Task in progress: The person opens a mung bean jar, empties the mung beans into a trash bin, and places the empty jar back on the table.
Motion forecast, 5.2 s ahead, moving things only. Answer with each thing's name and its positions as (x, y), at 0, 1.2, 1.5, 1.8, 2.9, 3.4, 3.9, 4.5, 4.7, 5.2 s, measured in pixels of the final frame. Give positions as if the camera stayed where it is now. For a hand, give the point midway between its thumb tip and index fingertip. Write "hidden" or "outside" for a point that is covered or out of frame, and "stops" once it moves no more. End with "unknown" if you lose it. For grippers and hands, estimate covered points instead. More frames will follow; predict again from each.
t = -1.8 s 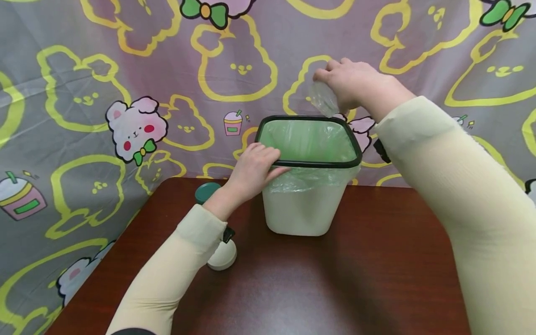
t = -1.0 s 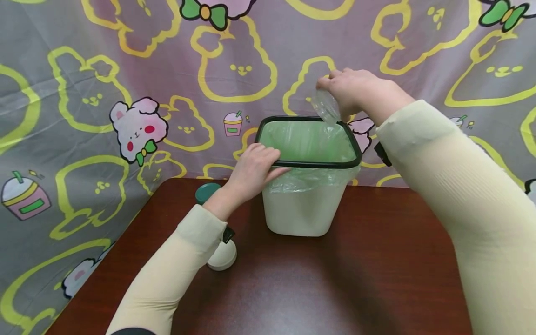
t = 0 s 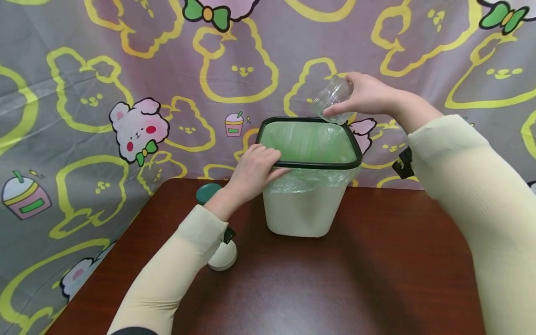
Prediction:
clear open jar: (335, 100) (392, 119) (393, 146) (392, 168) (380, 215) (374, 229) (374, 235) stops
right hand: (334, 97) (390, 113) (394, 143) (394, 165) (381, 215) (376, 230) (375, 235) stops

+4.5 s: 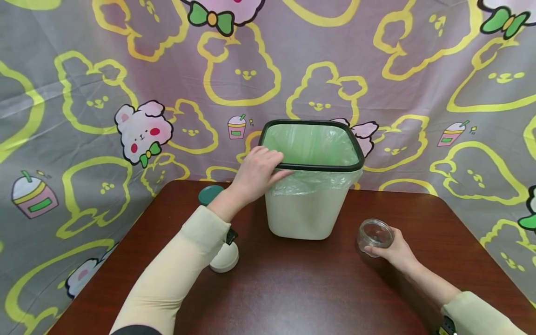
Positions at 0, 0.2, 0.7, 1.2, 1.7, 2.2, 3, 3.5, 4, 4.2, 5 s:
left hand: (283, 171) (283, 171) (283, 171) (284, 171) (284, 172) (288, 172) (280, 167) (236, 180) (213, 190) (212, 192) (212, 196)
right hand: (375, 238) (375, 239) (376, 238) (382, 232) (384, 221) (376, 224) (357, 237) (341, 244) (330, 250) (328, 254) (315, 260)

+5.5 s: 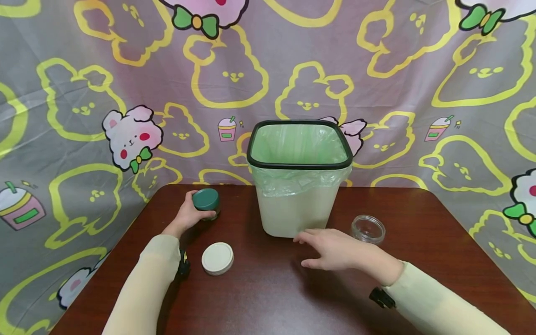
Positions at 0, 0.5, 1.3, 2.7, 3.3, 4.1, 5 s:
mung bean jar with green lid: (206, 204) (200, 201) (213, 213) (249, 224) (262, 225) (273, 226) (284, 226)
left hand: (204, 201) (198, 198) (216, 211) (249, 223) (263, 221) (276, 225) (289, 230)
right hand: (298, 253) (276, 245) (248, 226) (251, 220) (265, 218) (285, 218) (292, 218)

